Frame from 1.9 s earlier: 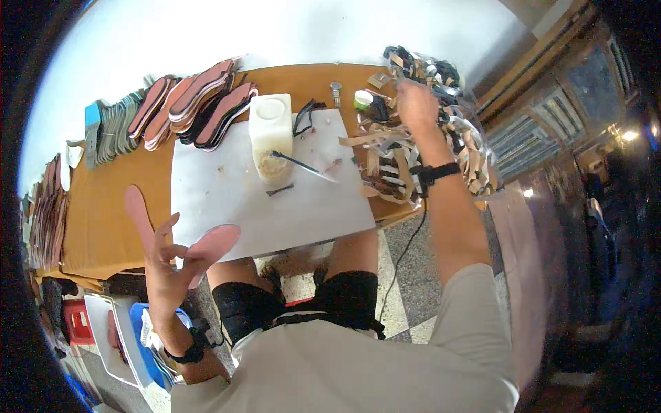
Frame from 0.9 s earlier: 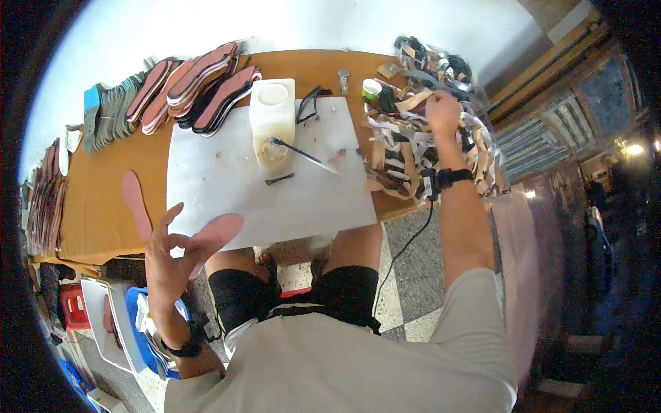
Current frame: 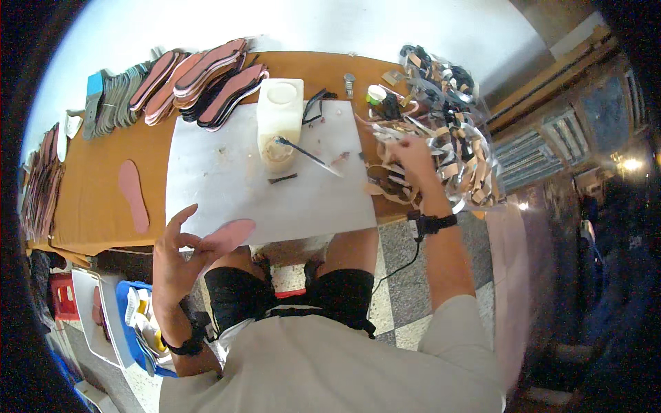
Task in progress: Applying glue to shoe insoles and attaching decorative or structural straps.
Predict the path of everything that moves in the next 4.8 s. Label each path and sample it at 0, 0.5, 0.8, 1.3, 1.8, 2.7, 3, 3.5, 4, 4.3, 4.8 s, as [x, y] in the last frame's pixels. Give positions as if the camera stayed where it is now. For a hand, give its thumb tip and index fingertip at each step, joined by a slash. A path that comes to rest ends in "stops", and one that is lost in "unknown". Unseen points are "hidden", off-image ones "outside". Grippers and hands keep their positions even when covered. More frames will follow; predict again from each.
pink insole: [221, 242] [228, 242] [227, 241] [222, 245] [221, 247] [231, 244] [229, 242] [232, 241] [226, 249] [223, 267] [237, 248]
long tan edging strap: hidden hidden [386, 110] [386, 110] [386, 110] [386, 110] [386, 110] [386, 110] [382, 108] [381, 110] [484, 64]
tan strap: [393, 151] [461, 129] [464, 133] [430, 125] [416, 129] hidden hidden hidden hidden hidden hidden
left hand: [210, 255]/[192, 208] [215, 257]/[200, 211] [221, 256]/[200, 210] [214, 260]/[196, 214] [212, 261]/[195, 215] [222, 260]/[205, 210] [222, 258]/[203, 210] [219, 255]/[206, 209] [217, 260]/[198, 215] [213, 282]/[197, 235] [225, 265]/[211, 216]
right hand: [393, 146]/[398, 150] [493, 120]/[486, 114] [502, 114]/[497, 107] [426, 125]/[433, 124] [418, 136]/[419, 131] [396, 162]/[400, 156] [383, 181]/[390, 176] [402, 143]/[403, 143] [396, 108]/[401, 105] [383, 110]/[387, 105] [482, 70]/[483, 74]

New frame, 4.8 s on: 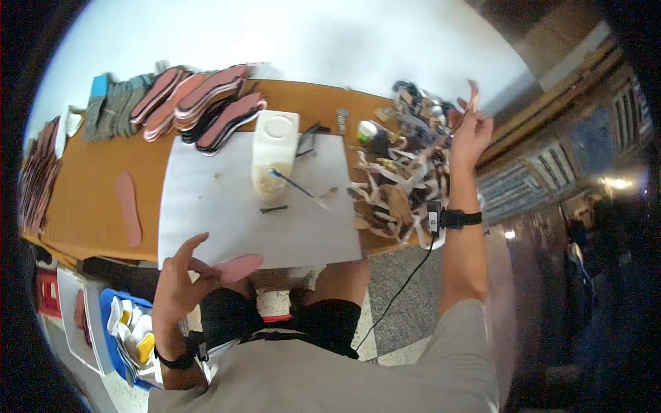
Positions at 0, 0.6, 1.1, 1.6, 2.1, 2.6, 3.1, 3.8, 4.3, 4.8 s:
pink insole: [229, 272] [228, 274] [236, 279] [239, 281] [230, 280] [232, 280] [229, 278] [230, 278] [228, 277] [235, 273]
long tan edging strap: [471, 105] [437, 200] [377, 206] [331, 235] [297, 239] [286, 259] [261, 246] [252, 250] stops
left hand: [217, 287]/[206, 239] [214, 285]/[201, 227] [214, 286]/[213, 227] [223, 283]/[228, 221] [217, 281]/[224, 219] [226, 280]/[235, 217] [226, 278]/[233, 218] [229, 274]/[241, 215] [228, 271]/[235, 216] [239, 261]/[238, 209]
right hand: [469, 110]/[470, 113] [459, 179]/[456, 171] [382, 189]/[374, 188] [331, 199]/[336, 201] [286, 217]/[284, 215] [273, 234]/[270, 229] [279, 237]/[270, 232] [281, 246]/[272, 241] [282, 248]/[271, 244] [274, 246]/[276, 241]

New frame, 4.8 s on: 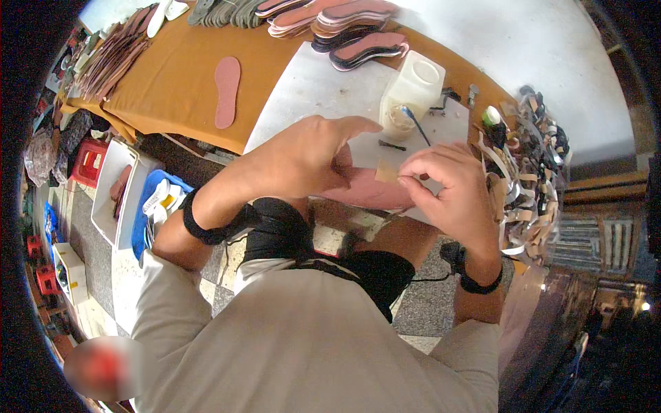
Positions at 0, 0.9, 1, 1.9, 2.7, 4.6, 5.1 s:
pink insole: [346, 190] [356, 188] [356, 187] [342, 181] [347, 186] [325, 200] [325, 189]
long tan edging strap: [388, 172] [383, 177] [383, 176] [385, 178] [382, 186] [377, 185] [378, 175]
left hand: [356, 179]/[379, 127] [358, 189]/[381, 146] [364, 190]/[384, 149] [346, 159]/[345, 155] [334, 177]/[338, 170] [340, 178]/[341, 175] [338, 169]/[342, 166]
right hand: [405, 179]/[413, 174] [389, 180]/[393, 177] [389, 178]/[393, 176] [395, 192]/[380, 201] [403, 184]/[398, 194] [396, 191]/[397, 186] [397, 187]/[398, 183]

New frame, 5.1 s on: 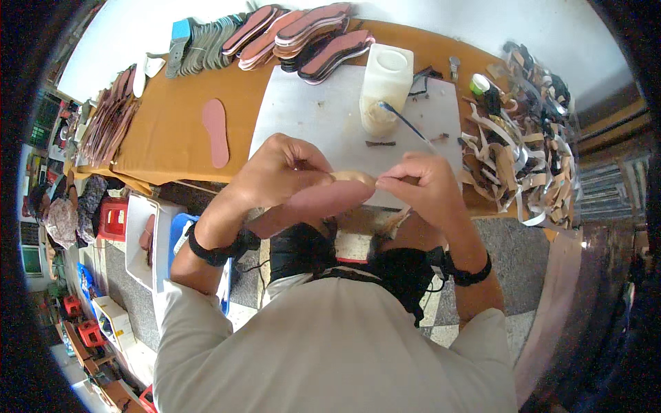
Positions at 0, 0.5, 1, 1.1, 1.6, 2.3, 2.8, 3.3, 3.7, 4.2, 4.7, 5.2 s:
pink insole: [313, 203] [315, 199] [331, 190] [335, 188] [327, 182] [344, 179] [365, 189] [362, 187] [364, 184] [365, 183] [371, 190] [360, 186]
long tan edging strap: [362, 178] [364, 172] [373, 165] [378, 167] [383, 151] [378, 139] [370, 140] [356, 137] [369, 143] [368, 143] [363, 138] [371, 157]
left hand: [321, 183]/[324, 178] [330, 173]/[328, 171] [363, 172]/[364, 156] [367, 169]/[369, 156] [353, 142]/[357, 143] [353, 125]/[356, 128] [375, 144]/[381, 120] [363, 138]/[362, 139] [350, 121]/[352, 133] [349, 120]/[351, 130] [373, 146]/[360, 135] [358, 142]/[339, 124]
right hand: [383, 185]/[384, 180] [379, 176]/[382, 174] [386, 168]/[390, 165] [382, 169]/[389, 165] [402, 153]/[403, 155] [390, 153]/[391, 148] [380, 155]/[386, 150] [375, 150]/[379, 149] [390, 151]/[391, 147] [386, 157]/[386, 152] [387, 160]/[388, 155] [394, 162]/[396, 160]

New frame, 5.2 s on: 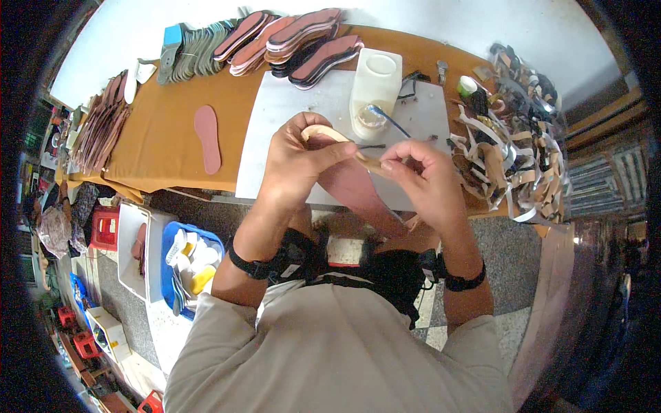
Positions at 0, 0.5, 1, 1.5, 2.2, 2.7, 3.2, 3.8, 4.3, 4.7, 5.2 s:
long tan edging strap: [364, 160] [371, 166] [364, 164] [367, 167] [375, 168] [381, 166] [372, 160] stops
right hand: [386, 165]/[388, 162] [401, 169]/[398, 161] [389, 178]/[387, 168] [391, 172]/[391, 175] [390, 182]/[391, 158] [397, 176]/[399, 160] [397, 168]/[397, 158] [393, 158]/[395, 156] [388, 159]/[388, 156] [394, 162]/[395, 161] [389, 158]/[386, 156]

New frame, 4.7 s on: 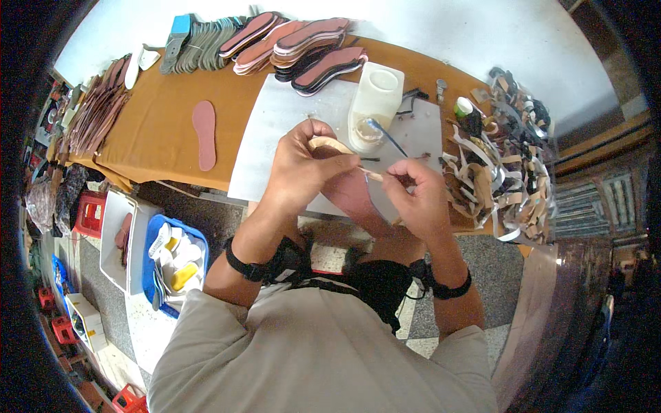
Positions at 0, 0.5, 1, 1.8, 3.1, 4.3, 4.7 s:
pink insole: [351, 195] [350, 195] [348, 190] [338, 188] [338, 190] [330, 194] [336, 192]
long tan edging strap: [372, 174] [369, 174] [368, 172] [363, 168] [364, 171] [346, 175] [351, 176]
left hand: [356, 159]/[335, 140] [357, 161]/[335, 139] [350, 156]/[329, 142] [338, 151]/[317, 135] [339, 153]/[318, 136] [327, 152]/[308, 140] [334, 150]/[315, 136]
right hand: [388, 175]/[389, 174] [384, 171]/[381, 169] [382, 174]/[385, 172] [392, 180]/[386, 180] [389, 179]/[385, 174] [381, 199]/[371, 190] [381, 203]/[370, 191]

